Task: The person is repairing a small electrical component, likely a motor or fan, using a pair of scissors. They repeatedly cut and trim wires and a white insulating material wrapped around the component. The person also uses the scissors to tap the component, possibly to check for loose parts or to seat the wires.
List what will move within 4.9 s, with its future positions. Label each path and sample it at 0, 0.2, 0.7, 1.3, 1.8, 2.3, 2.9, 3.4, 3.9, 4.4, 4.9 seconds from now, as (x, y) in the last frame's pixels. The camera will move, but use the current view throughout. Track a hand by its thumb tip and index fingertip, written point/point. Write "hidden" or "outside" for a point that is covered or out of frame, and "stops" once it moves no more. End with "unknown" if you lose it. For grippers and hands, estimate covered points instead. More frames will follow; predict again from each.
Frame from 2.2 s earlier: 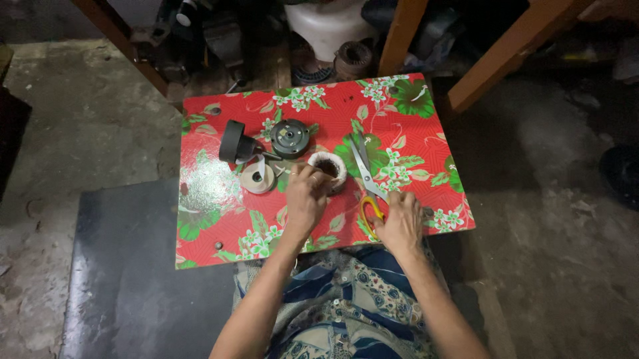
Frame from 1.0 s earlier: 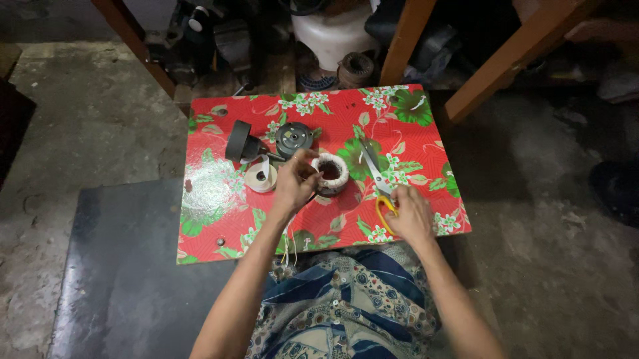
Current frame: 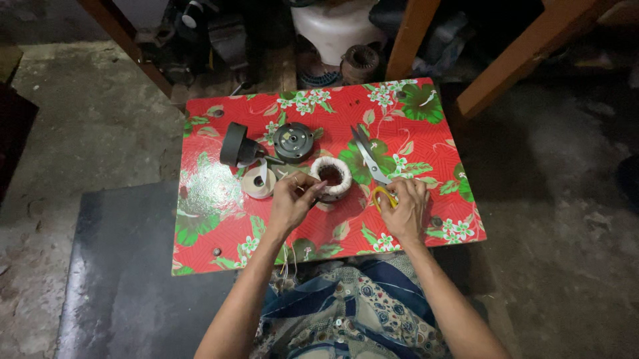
right hand: (380, 194)/(389, 189) (381, 194)/(390, 189) (381, 194)/(389, 189) (381, 194)/(390, 188) (381, 193)/(390, 188) (381, 194)/(390, 189) (344, 197)/(349, 185) (324, 187)/(327, 183) (326, 183)/(328, 180) (325, 184)/(328, 183) (328, 194)/(330, 183)

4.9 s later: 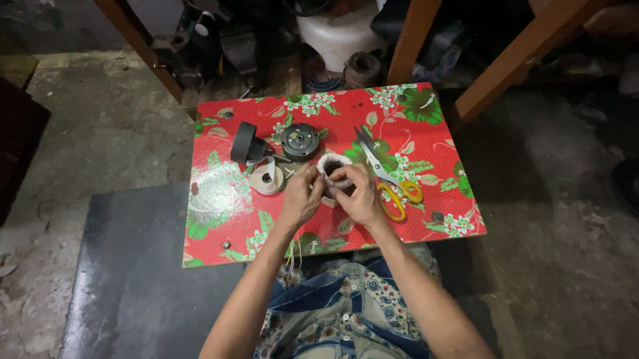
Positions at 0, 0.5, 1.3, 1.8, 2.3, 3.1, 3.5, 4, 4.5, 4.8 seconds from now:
yellow-handled scissors: (381, 173) (381, 173) (381, 173) (381, 173) (381, 171) (396, 184) (417, 198) (399, 207) (407, 204) (403, 204)
left hand: (322, 176)/(318, 180) (325, 170)/(319, 176) (324, 191)/(330, 180) (318, 186)/(324, 183) (322, 178)/(317, 182) (324, 173)/(317, 175) (325, 173)/(319, 180) (325, 171)/(314, 180) (326, 173)/(320, 172) (327, 171)/(327, 169)
right hand: (332, 189)/(335, 179) (331, 185)/(331, 180) (334, 188)/(336, 181) (332, 185)/(334, 180) (377, 181)/(389, 168) (399, 210)/(410, 189) (410, 239)/(417, 195) (413, 232)/(407, 207) (430, 225)/(427, 201) (426, 224)/(422, 201)

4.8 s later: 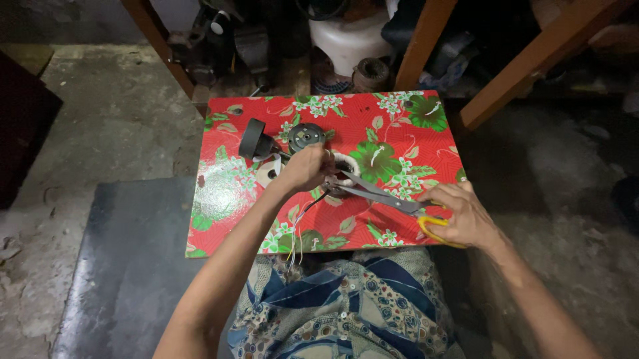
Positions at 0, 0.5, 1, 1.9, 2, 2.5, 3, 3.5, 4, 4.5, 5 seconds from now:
yellow-handled scissors: (403, 205) (379, 198) (376, 189) (370, 190) (371, 190) (368, 193) (369, 193) (366, 193) stops
right hand: (425, 227)/(421, 203) (390, 214)/(391, 193) (388, 210)/(390, 184) (379, 211)/(381, 186) (378, 210)/(380, 185) (381, 209)/(381, 191) (381, 214)/(382, 189) (377, 215)/(379, 188) stops

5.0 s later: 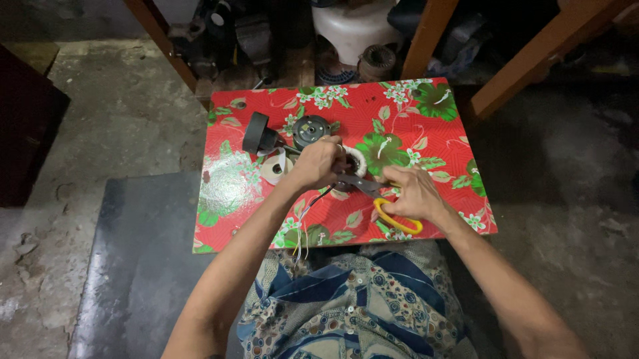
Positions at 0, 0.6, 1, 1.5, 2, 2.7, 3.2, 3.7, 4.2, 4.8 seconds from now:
yellow-handled scissors: (372, 188) (371, 189) (371, 189) (370, 189) (371, 191) (368, 189) (368, 190) (368, 189) (368, 191) (406, 151)
left hand: (340, 169)/(338, 165) (339, 168)/(336, 165) (338, 168)/(336, 165) (339, 169)/(336, 165) (338, 168)/(339, 166) (336, 172)/(338, 169) (342, 170)/(340, 168) (336, 171)/(338, 169) (341, 171)/(340, 168) (306, 137)/(300, 141)
right hand: (383, 204)/(386, 184) (382, 205)/(384, 183) (378, 206)/(385, 184) (378, 207)/(384, 185) (379, 206)/(384, 188) (377, 206)/(382, 182) (377, 205)/(381, 183) (378, 205)/(381, 184) (377, 206)/(384, 186) (404, 169)/(421, 156)

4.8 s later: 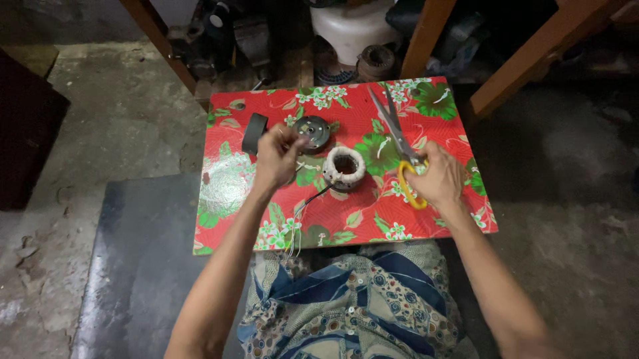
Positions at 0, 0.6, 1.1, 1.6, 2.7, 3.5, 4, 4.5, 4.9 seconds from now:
yellow-handled scissors: (406, 152) (397, 162) stops
left hand: (305, 138)/(300, 142) (368, 186)/(365, 186) (328, 179)/(325, 168) (336, 179)/(334, 174) (329, 172)/(326, 176) (335, 179)/(332, 177) (336, 174)/(330, 176) stops
right hand: (404, 169)/(421, 157) (376, 175)/(367, 175) (371, 159)/(370, 152) (344, 176)/(344, 173) (342, 177)/(345, 172) (344, 176)/(344, 173) (344, 179)/(346, 173) stops

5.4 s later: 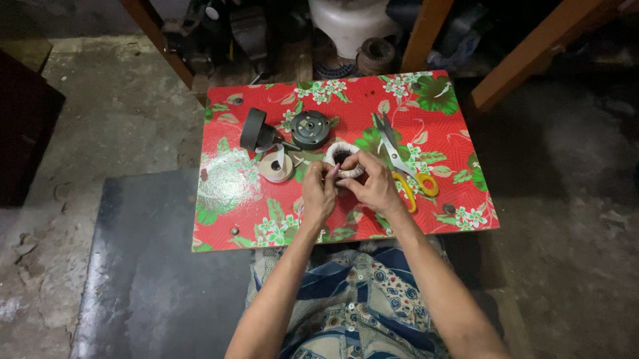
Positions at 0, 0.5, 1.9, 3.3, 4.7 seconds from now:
yellow-handled scissors: (398, 163) (398, 163) (398, 163) (399, 159) (360, 163)
motor stator with white wrapping and lead wires: (342, 164) (342, 164) (342, 161) (325, 162) (326, 160)
left hand: (333, 170)/(328, 173) (334, 168)/(328, 173) (309, 151)/(314, 164) (323, 152)/(307, 138) (359, 200)/(375, 184)
right hand: (340, 180)/(347, 167) (340, 175)/(347, 169) (367, 151)/(373, 145) (393, 182)/(409, 159) (354, 196)/(388, 153)

